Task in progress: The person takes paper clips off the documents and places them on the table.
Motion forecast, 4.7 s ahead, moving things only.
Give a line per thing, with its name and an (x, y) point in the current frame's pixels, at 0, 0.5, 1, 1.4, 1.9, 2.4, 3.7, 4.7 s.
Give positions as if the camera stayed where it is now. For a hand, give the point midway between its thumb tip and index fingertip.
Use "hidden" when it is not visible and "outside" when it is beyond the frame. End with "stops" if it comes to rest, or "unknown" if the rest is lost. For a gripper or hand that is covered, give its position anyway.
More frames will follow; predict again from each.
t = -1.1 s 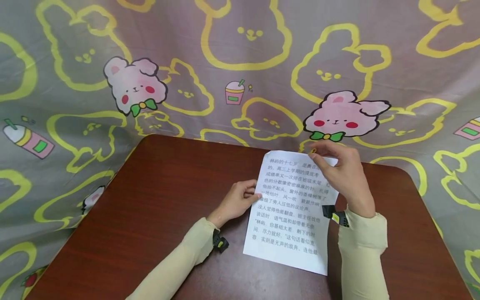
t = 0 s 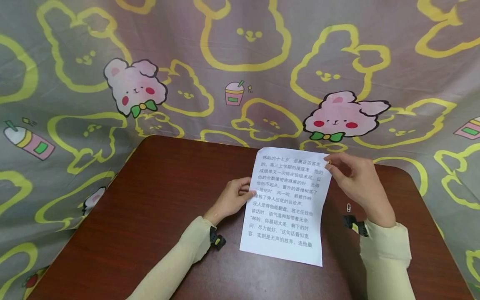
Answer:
white printed document: (287, 203) (284, 199) (276, 193) (274, 193) (270, 193) (269, 195) (267, 200) (266, 202)
gold paper clip: (329, 163) (331, 169) (331, 173) (329, 176) (326, 182) (322, 188) (318, 198) (319, 199)
left hand: (258, 189) (254, 184) (248, 181) (247, 181) (244, 181) (244, 183) (241, 185) (235, 184)
right hand: (326, 163) (329, 169) (330, 173) (328, 177) (325, 183) (322, 187) (317, 198) (319, 199)

